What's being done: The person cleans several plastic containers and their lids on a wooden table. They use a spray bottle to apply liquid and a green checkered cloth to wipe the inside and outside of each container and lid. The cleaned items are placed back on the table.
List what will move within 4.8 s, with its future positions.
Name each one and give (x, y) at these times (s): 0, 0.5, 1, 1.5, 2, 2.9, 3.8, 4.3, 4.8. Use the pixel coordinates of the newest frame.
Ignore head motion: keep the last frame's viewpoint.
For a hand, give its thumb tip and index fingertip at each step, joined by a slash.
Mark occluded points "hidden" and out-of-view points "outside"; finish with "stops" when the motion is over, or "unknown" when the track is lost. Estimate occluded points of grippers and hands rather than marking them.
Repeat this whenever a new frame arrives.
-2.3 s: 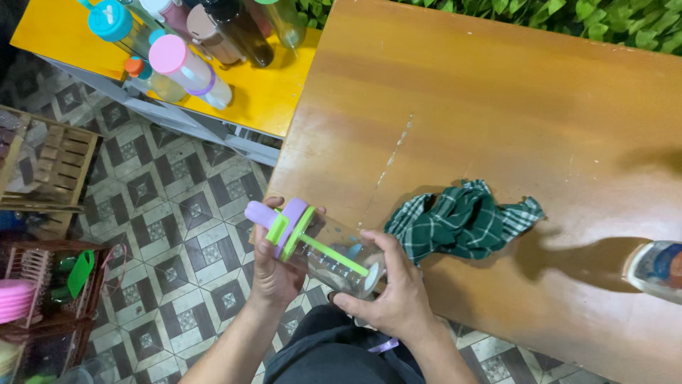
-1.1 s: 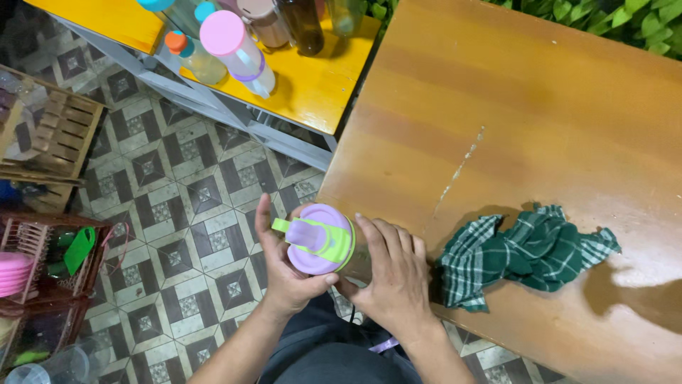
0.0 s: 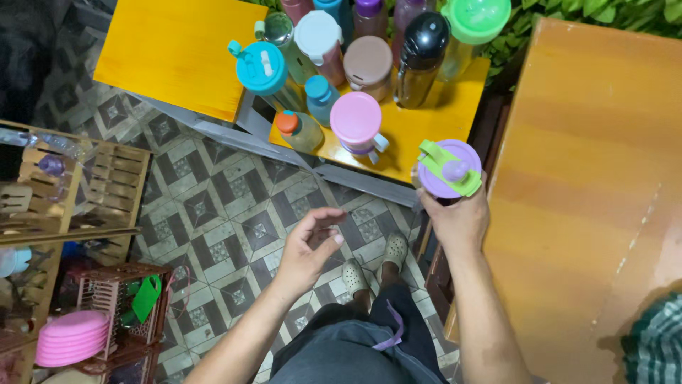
clear bottle with purple and green lid: (448, 173) (425, 134) (411, 142) stops
left hand: (342, 241)/(340, 215) (357, 208)/(356, 188) (387, 244)/(391, 223) (424, 322)/(438, 304) outside outside outside outside outside
right hand: (420, 193)/(460, 170) (408, 157)/(438, 130) (422, 203)/(476, 166) (510, 355)/(594, 359) outside outside unknown

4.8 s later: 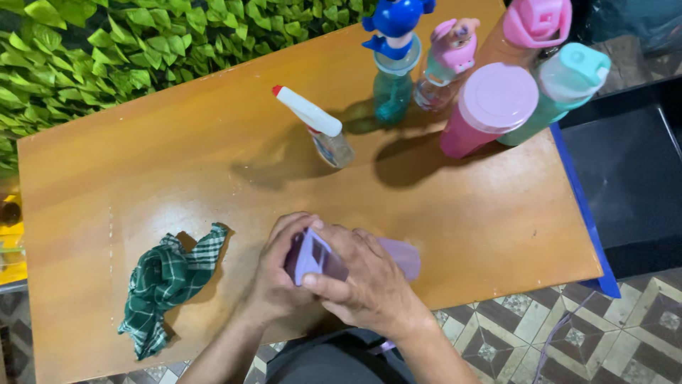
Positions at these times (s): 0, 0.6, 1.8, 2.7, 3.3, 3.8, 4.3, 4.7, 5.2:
purple tumbler: (368, 259) (247, 264) (223, 230) (203, 175) (208, 160) stops
purple lid: (306, 257) (167, 269) (157, 245) (133, 193) stops
pink tumbler: (471, 128) (471, 128) (471, 128) (471, 128) (471, 128) (471, 128) (441, 224) (379, 231) (281, 234)
light pink lid: (499, 97) (499, 97) (499, 97) (499, 97) (499, 97) (499, 97) (451, 191) (325, 226) (200, 224)
left hand: (333, 277)/(311, 219) (166, 287)/(178, 238) (141, 246)/(173, 220) (154, 202)/(106, 169) (168, 236)/(147, 222) (321, 250)/(317, 233) (434, 265)/(397, 195) (342, 248)/(321, 200) (199, 230)/(224, 209)
right hand: (315, 289)/(299, 272) (260, 254)/(282, 232) (236, 246)/(225, 187) (178, 187)/(170, 144) (294, 218)/(310, 191) (452, 172)/(522, 125) (444, 220)/(489, 190) (417, 232)/(435, 162) (301, 238)/(303, 185)

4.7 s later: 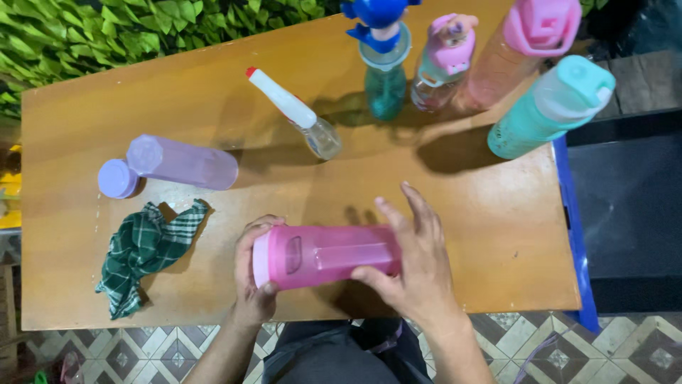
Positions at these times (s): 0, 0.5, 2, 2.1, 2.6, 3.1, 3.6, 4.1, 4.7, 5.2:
pink tumbler: (336, 256) (248, 241) (222, 150) (215, 147) (236, 153) stops
light pink lid: (262, 259) (147, 228) (152, 156) (152, 159) (159, 170) stops
turquoise bottle: (536, 117) (536, 117) (536, 117) (536, 117) (536, 117) (536, 117) (504, 139) (361, 266) (285, 287) (251, 286)
white and turquoise cap: (578, 86) (578, 86) (578, 86) (578, 86) (578, 86) (578, 86) (513, 106) (302, 276) (189, 299) (153, 293)
left hand: (277, 283)/(270, 227) (157, 236)/(191, 212) (177, 167)/(142, 133) (179, 172)/(143, 136) (198, 240)/(190, 243) (367, 269)/(367, 261) (413, 260)/(414, 248) (309, 267)/(304, 247) (233, 307)/(234, 275) (186, 267)/(207, 261)
right hand: (354, 278)/(381, 209) (251, 259)/(259, 206) (205, 172)/(190, 118) (202, 175)/(187, 115) (329, 228)/(364, 220) (483, 188)/(592, 139) (502, 166)/(553, 130) (388, 284)/(393, 231) (310, 296)/(320, 259) (264, 321)/(284, 270)

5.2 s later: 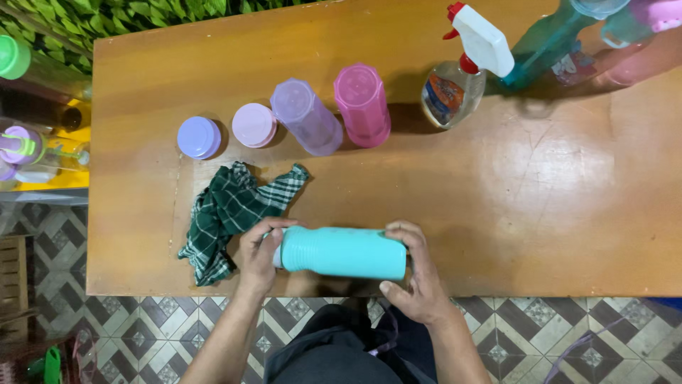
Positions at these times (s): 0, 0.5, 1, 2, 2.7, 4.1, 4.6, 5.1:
spray bottle: (458, 79) (458, 79) (458, 79) (458, 79) (458, 79) (477, 204) (278, 235) (236, 253)
turquoise bottle: (343, 253) (363, 248) (391, 254) (383, 186) (392, 184) (384, 169) stops
white and turquoise cap: (277, 247) (295, 249) (325, 253) (232, 236) (279, 221) (170, 183) (187, 184) (187, 184)
left hand: (279, 229)/(294, 227) (302, 242)/(306, 231) (318, 242)/(326, 233) (229, 231)/(240, 214) (294, 237)/(285, 204) (189, 188)/(155, 162) (185, 166)/(162, 143) (197, 148)/(170, 126)
right hand: (387, 283)/(392, 233) (408, 261)/(411, 219) (432, 252)/(432, 209) (357, 208)/(390, 165) (367, 205)/(420, 168) (465, 203)/(490, 193) (267, 231)/(278, 214) (223, 258)/(220, 221)

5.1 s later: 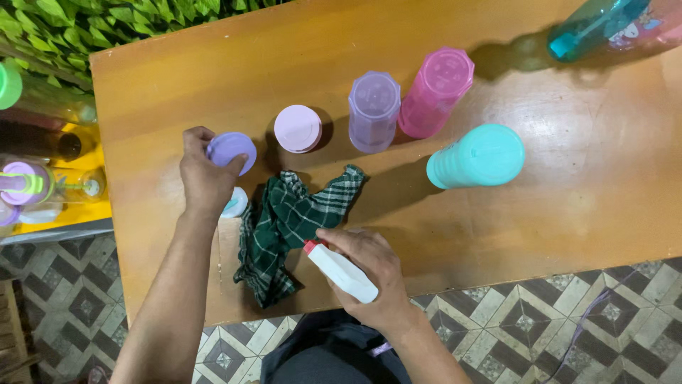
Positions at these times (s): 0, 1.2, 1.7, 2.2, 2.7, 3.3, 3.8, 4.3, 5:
green checkered cloth: (290, 222) (290, 222) (290, 222) (294, 226) (266, 291) (281, 319) (262, 334) (237, 323) (178, 330)
spray bottle: (346, 269) (310, 350) (366, 255) stops
purple lid: (231, 153) (238, 287) (171, 290) (172, 290) (185, 296) (222, 332) (196, 332) (169, 333) (176, 319)
left hand: (241, 160)/(208, 140) (185, 297)/(221, 256) (100, 291)/(158, 264) (101, 289)/(159, 266) (120, 292)/(178, 273) (179, 333)/(221, 306) (180, 345)/(220, 315) (130, 322)/(164, 309) (123, 328)/(178, 300)
right hand: (327, 276)/(322, 235) (303, 355)/(289, 328) (372, 227)/(405, 210) (259, 318)/(270, 303) (216, 375)/(209, 359) (199, 376)/(193, 331) outside/(158, 374) (134, 348)/(138, 295) (150, 345)/(155, 285)

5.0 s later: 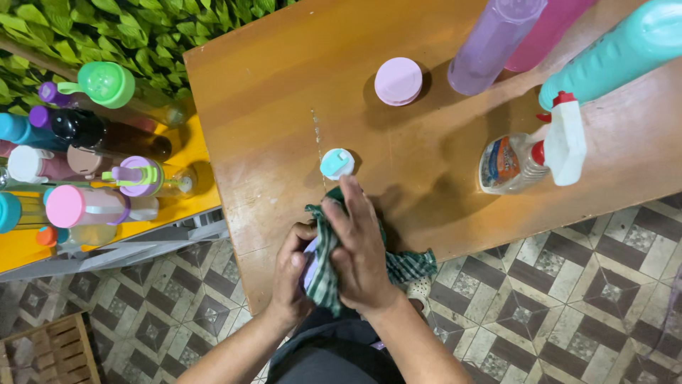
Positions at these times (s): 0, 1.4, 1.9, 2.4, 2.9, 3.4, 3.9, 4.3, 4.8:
green checkered cloth: (336, 256) (368, 239) (323, 249) (301, 240) (318, 238) (369, 253) (333, 226) (295, 217) (300, 201)
purple lid: (312, 261) (325, 249) (286, 261) (249, 265) (257, 240) (332, 237) (310, 224) (300, 230) (287, 236)
left hand: (295, 250)/(322, 235) (308, 241)/(331, 227) (302, 259)/(302, 251) (260, 245)/(271, 234) (231, 239)/(262, 222) (322, 248)/(323, 226) (298, 230)/(312, 227) (257, 227)/(273, 216) (269, 222)/(282, 196)
right hand: (337, 252)/(330, 199) (355, 247)/(349, 203) (296, 249)/(280, 220) (270, 251)/(256, 221) (287, 259)/(287, 212) (379, 257)/(377, 208) (347, 238)/(332, 206) (288, 244)/(265, 206) (290, 206)/(281, 157)

